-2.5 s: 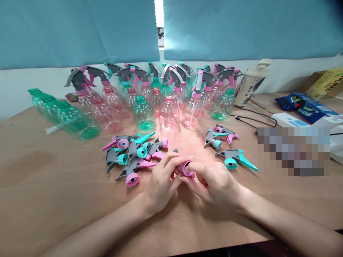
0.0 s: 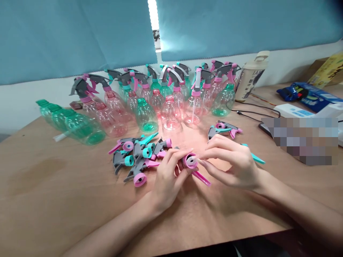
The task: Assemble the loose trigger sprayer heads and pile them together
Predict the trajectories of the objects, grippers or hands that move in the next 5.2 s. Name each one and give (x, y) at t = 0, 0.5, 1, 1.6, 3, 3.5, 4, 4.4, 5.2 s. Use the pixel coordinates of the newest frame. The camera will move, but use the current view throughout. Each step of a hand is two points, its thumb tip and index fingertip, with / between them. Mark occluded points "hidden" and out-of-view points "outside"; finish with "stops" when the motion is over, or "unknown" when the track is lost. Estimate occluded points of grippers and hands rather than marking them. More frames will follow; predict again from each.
pink and gray trigger sprayer head: (189, 163) (187, 162) (188, 163) (188, 163) (188, 164) (189, 166) (192, 164) (193, 166) (130, 138)
small white gasket: (191, 161) (189, 160) (190, 161) hidden hidden hidden hidden (195, 164) (123, 137)
left hand: (192, 165)/(194, 153) (192, 164)/(192, 153) (190, 166)/(193, 155) (189, 166)/(194, 157) (194, 167)/(194, 152) (194, 168)/(197, 153) (196, 167)/(199, 152) (195, 169)/(200, 155) (135, 143)/(127, 131)
right hand: (204, 161)/(197, 163) (200, 159)/(196, 163) (198, 164)/(195, 160) (192, 164)/(188, 160) (199, 161)/(195, 164) (201, 163)/(199, 165) (203, 161)/(199, 163) (217, 156)/(212, 156) (212, 168)/(206, 158)

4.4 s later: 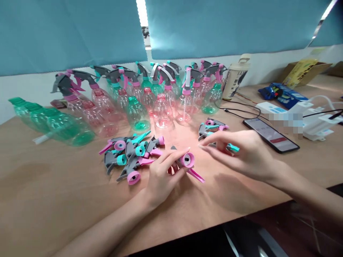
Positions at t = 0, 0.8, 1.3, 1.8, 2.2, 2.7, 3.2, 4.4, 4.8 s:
pink and gray trigger sprayer head: (185, 161) (123, 137) (122, 148) (122, 156) stops
teal and gray trigger sprayer head: (205, 131) (205, 131) (205, 131) (208, 132) (203, 139) (193, 158) (182, 164) (182, 161) (182, 160)
pink and gray trigger sprayer head: (218, 126) (218, 126) (218, 126) (218, 126) (218, 126) (210, 123) (198, 148) (196, 140) (208, 135)
small white gasket: (187, 159) (115, 137) hidden hidden hidden hidden hidden hidden hidden
small white gasket: hidden hidden hidden hidden hidden (195, 160) (184, 165) (185, 163) (185, 161)
left hand: (187, 164)/(191, 151) (128, 142)/(120, 130) (132, 148)/(119, 145) (202, 141)/(203, 139) (201, 141)/(202, 138) (194, 167)/(194, 160) (188, 172)/(185, 165) (189, 169)/(187, 161) (189, 167)/(186, 159)
right hand: (206, 150)/(201, 151) (202, 162)/(196, 153) (232, 150)/(229, 139) (225, 164)/(220, 143) (226, 161)/(223, 134) (206, 121)/(203, 126) (198, 161)/(196, 153) (199, 144)/(195, 142) (214, 138)/(209, 136)

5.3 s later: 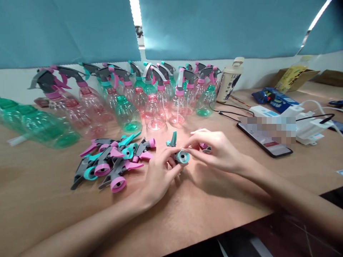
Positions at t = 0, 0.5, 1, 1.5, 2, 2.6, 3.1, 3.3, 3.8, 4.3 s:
left hand: (183, 163)/(184, 154) (180, 160)/(181, 151) (177, 162)/(182, 149) (178, 161)/(181, 150) (176, 162)/(181, 153) (172, 163)/(177, 152) (173, 163)/(178, 153) (176, 163)/(179, 154) (178, 164)/(181, 158) (181, 164)/(184, 157)
right hand: (187, 149)/(187, 152) (184, 157)/(181, 153) (179, 165)/(178, 150) (181, 161)/(179, 151) (178, 165)/(175, 153) (181, 166)/(179, 155) (180, 163)/(176, 157) (180, 161)/(178, 158) (180, 167)/(180, 159) (178, 170)/(178, 156)

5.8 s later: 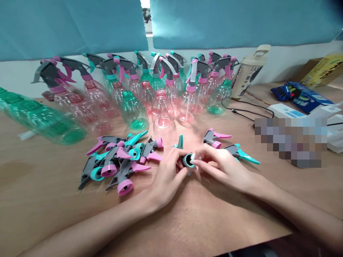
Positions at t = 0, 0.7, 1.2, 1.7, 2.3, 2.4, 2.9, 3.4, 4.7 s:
teal and gray trigger sprayer head: (186, 160) (188, 161) (189, 162) (191, 163) (190, 162) (190, 162) (192, 164) (191, 164) (194, 164)
small white gasket: (192, 158) (197, 161) (193, 163) (194, 164) (193, 163) (194, 163) (195, 166) hidden hidden
left hand: (191, 166)/(192, 161) (192, 167)/(195, 160) (193, 168)/(195, 161) (192, 169)/(197, 161) (191, 169)/(199, 159) (191, 169)/(199, 159) (189, 171)/(199, 155) (191, 172)/(203, 161) (192, 169)/(202, 160)
right hand: (194, 162)/(197, 165) (198, 158)/(207, 175) (194, 162)/(187, 151) (202, 160)/(201, 144) (203, 168)/(197, 148) (203, 167)/(198, 146) (205, 167)/(196, 153) (202, 168)/(194, 158) (200, 168)/(195, 166)

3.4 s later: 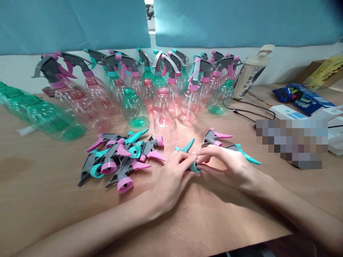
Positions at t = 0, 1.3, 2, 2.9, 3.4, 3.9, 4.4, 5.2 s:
teal and gray trigger sprayer head: (192, 163) (195, 163) (145, 139) (145, 144) stops
pink and gray trigger sprayer head: (214, 138) (214, 138) (214, 138) (215, 144) (220, 143) (210, 144) (196, 181) (173, 182)
teal and gray trigger sprayer head: (237, 151) (237, 151) (237, 151) (237, 151) (234, 156) (237, 155) (216, 159) (209, 159)
small white gasket: hidden hidden hidden hidden hidden hidden (198, 180) (181, 181)
left hand: (191, 171)/(204, 161) (193, 168)/(203, 159) (153, 144)/(151, 131) (141, 154)/(136, 137) (207, 155)/(211, 148) (211, 151)/(208, 147) (198, 187)/(199, 174) (180, 183)/(180, 171)
right hand: (203, 167)/(195, 157) (201, 167)/(196, 164) (205, 156)/(202, 154) (227, 148)/(224, 146) (227, 173)/(223, 142) (238, 165)/(229, 153) (215, 164)/(208, 151) (185, 182)/(180, 180)

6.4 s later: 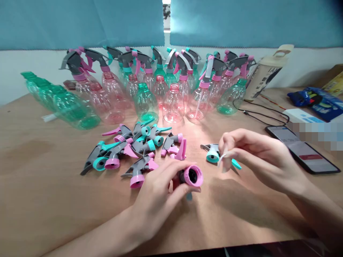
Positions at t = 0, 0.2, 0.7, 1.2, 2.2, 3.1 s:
small white gasket: (222, 158) (202, 172) (195, 179) (206, 165) (195, 177) (194, 179)
left hand: (191, 181)/(194, 172) (195, 186)/(198, 175) (191, 184)/(197, 173) (189, 183)/(196, 173) (187, 183)/(197, 171) (188, 182)/(200, 167)
right hand: (223, 155)/(221, 161) (207, 166)/(209, 172) (200, 180)/(203, 180) (207, 164)/(206, 172) (205, 172)/(211, 162) (204, 180)/(197, 159)

